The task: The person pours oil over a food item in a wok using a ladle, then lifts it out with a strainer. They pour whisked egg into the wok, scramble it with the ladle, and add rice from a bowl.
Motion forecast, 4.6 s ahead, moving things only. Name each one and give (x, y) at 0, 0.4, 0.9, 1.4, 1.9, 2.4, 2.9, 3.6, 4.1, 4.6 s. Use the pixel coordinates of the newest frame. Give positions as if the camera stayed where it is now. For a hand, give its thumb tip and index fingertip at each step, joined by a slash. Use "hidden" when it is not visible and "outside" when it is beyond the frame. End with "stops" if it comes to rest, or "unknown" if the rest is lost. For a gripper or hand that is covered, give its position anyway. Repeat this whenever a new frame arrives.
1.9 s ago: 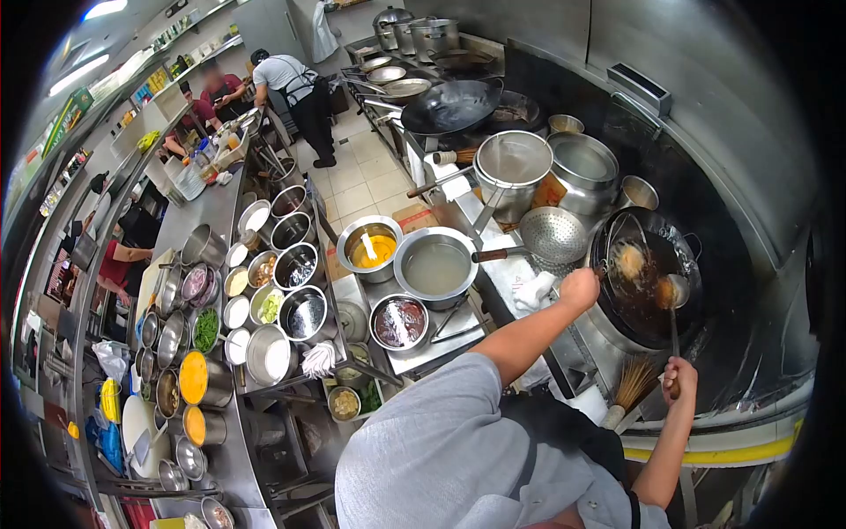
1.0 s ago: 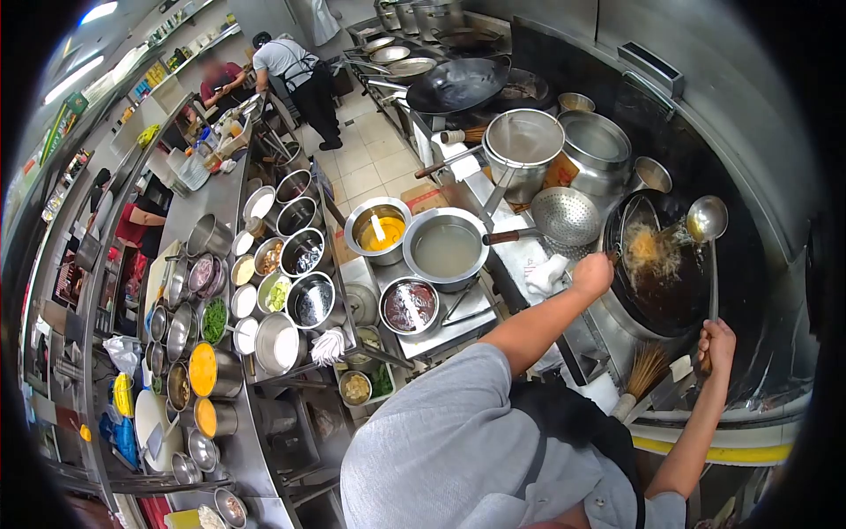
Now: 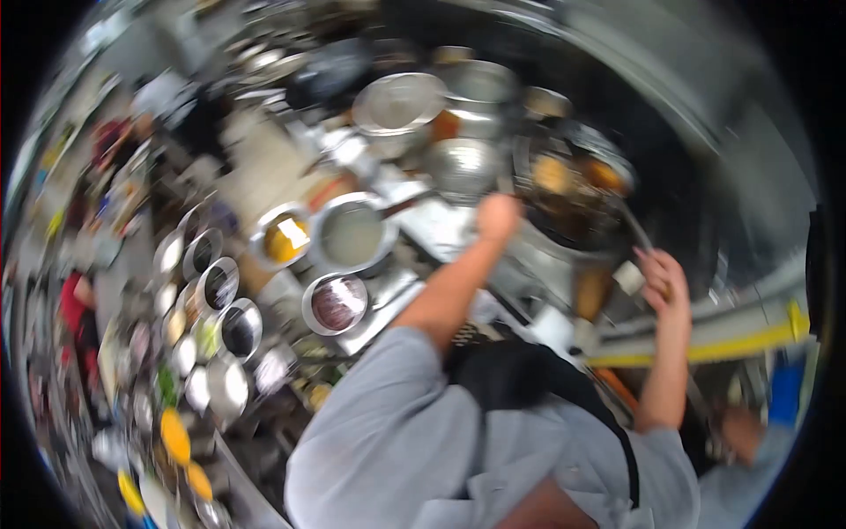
long-handled metal ladle: (619, 198) (626, 167) (627, 180) (614, 211) (617, 174) (632, 193) (614, 204) (641, 152) (611, 221) (615, 178)
right hand: (657, 254)/(646, 251) (642, 221)/(648, 230) (629, 245)/(631, 247) (641, 256)/(639, 259) (633, 231)/(637, 235) (634, 255)/(636, 256) (644, 252)/(637, 254) (644, 228)/(648, 231) (637, 258)/(630, 259) (636, 239)/(637, 242)

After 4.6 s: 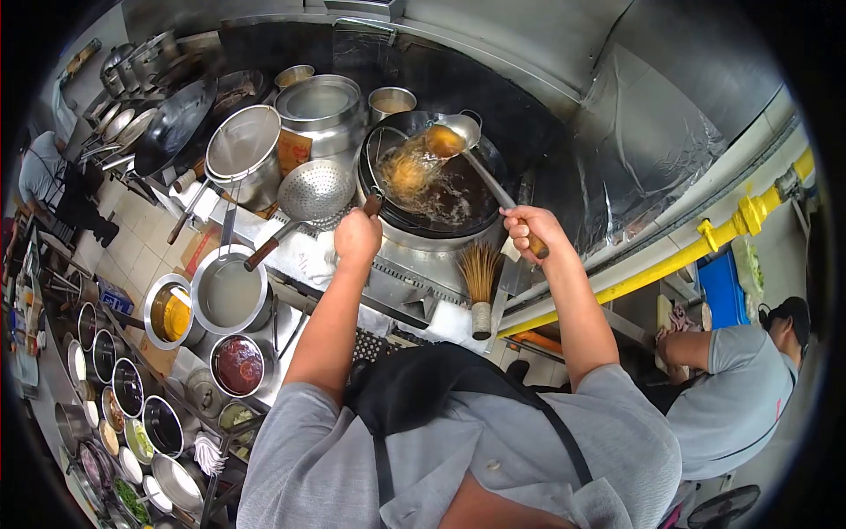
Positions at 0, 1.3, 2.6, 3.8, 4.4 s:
long-handled metal ladle: (471, 157) (482, 175) (480, 185) (473, 196) (481, 145)
right hand: (508, 211)/(510, 214) (519, 225)/(519, 228) (534, 225)/(515, 226) (515, 227)/(514, 233) (511, 202)/(517, 206)

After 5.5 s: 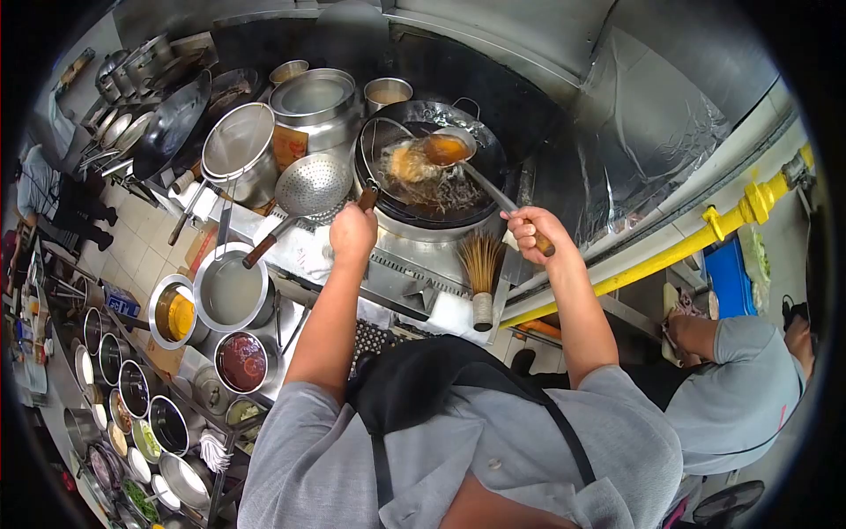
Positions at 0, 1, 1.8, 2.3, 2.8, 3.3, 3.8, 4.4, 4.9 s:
long-handled metal ladle: (468, 168) (480, 184) (482, 123) (483, 181) (470, 161) (467, 132) (484, 170) (461, 159) (436, 151)
right hand: (514, 211)/(511, 214) (510, 227)/(509, 232) (511, 197)/(518, 198) (507, 232)/(511, 236) (514, 208)/(510, 210) (498, 195)/(503, 196) (505, 228)/(506, 231) (498, 209)/(499, 212) (473, 220)/(474, 220)

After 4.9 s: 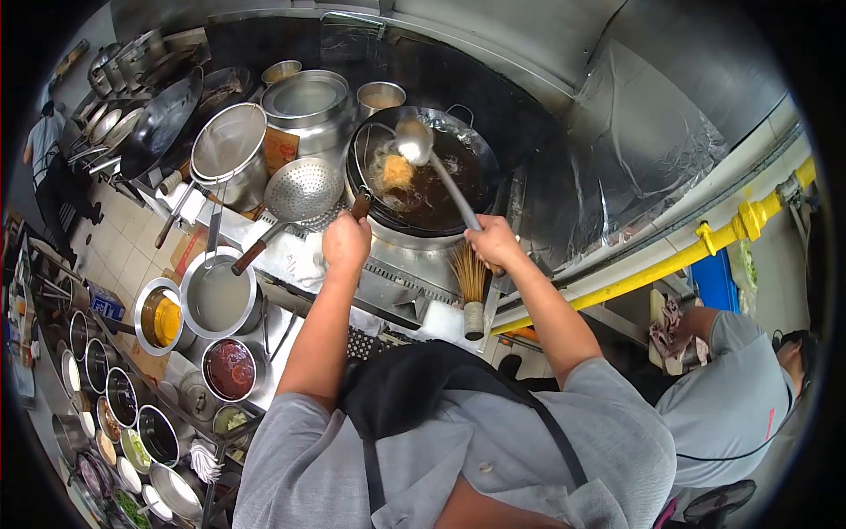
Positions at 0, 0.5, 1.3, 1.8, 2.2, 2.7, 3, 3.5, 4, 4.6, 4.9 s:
long-handled metal ladle: (434, 160) (426, 157) (427, 163) (422, 164) (435, 156) (432, 170) (441, 169) (484, 163) (482, 184) (496, 155) (496, 155)
wire mesh strainer with wooden handle: (382, 164) (383, 166) (385, 168) (385, 168) (386, 165) (385, 167) (387, 167) (394, 145) (396, 162) (384, 176) (378, 181)
left hand: (362, 218)/(351, 223) (361, 218)/(349, 222) (361, 219)/(346, 223) (359, 223)/(346, 226) (359, 220)/(347, 223) (356, 221)/(343, 221) (361, 218)/(362, 225) (352, 181)/(349, 194) (326, 194)/(332, 172) (304, 205)/(301, 187) (316, 255)/(307, 231)
right hand: (468, 231)/(469, 231) (463, 233)/(466, 224) (460, 247)/(463, 237) (459, 247)/(463, 232) (462, 240)/(465, 229) (471, 252)/(474, 236) (471, 259)/(474, 245) (493, 243)/(498, 234) (496, 224)/(502, 230) (516, 214)/(522, 222) (505, 220)/(511, 220)

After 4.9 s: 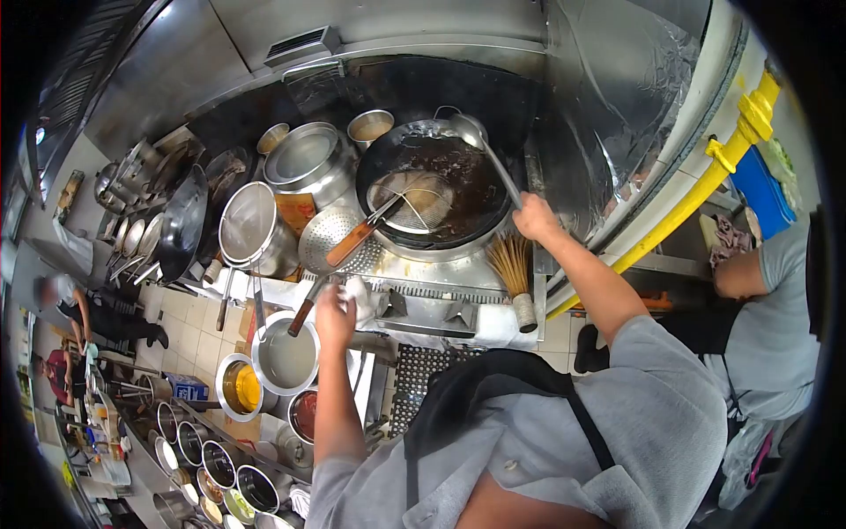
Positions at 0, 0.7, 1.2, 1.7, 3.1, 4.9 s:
long-handled metal ladle: (485, 147) (483, 137) (479, 158) (481, 168) hidden (447, 213)
left hand: (351, 300)/(337, 282) (407, 439)/(407, 441) (443, 486)/(446, 490) (431, 486)/(434, 486) unknown
right hand: (517, 207)/(524, 204) (520, 204)/(528, 211) (511, 218)/(515, 214) (527, 200)/(533, 204) (383, 385)/(363, 374) unknown

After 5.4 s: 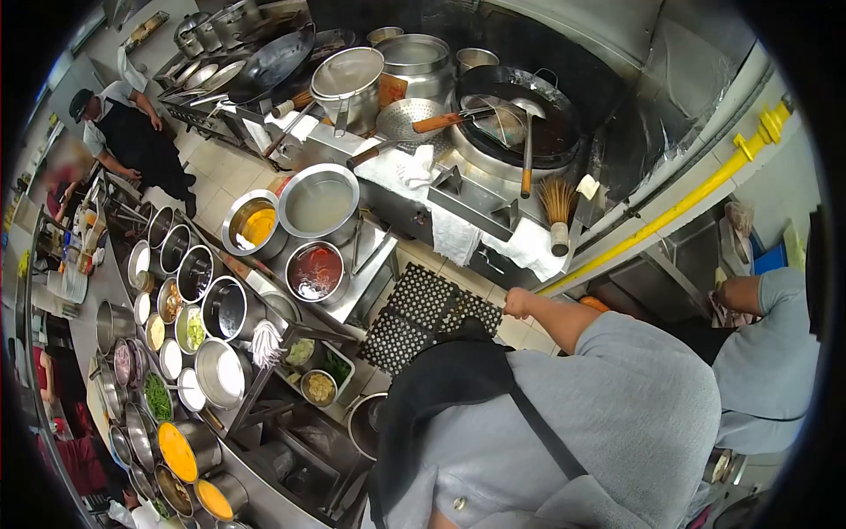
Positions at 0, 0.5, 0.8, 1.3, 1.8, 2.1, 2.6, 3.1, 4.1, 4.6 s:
long-handled metal ladle: (529, 127) (529, 127) (529, 127) (541, 113) (569, 94) (554, 98) (569, 69) (559, 95) (571, 80) (550, 96)

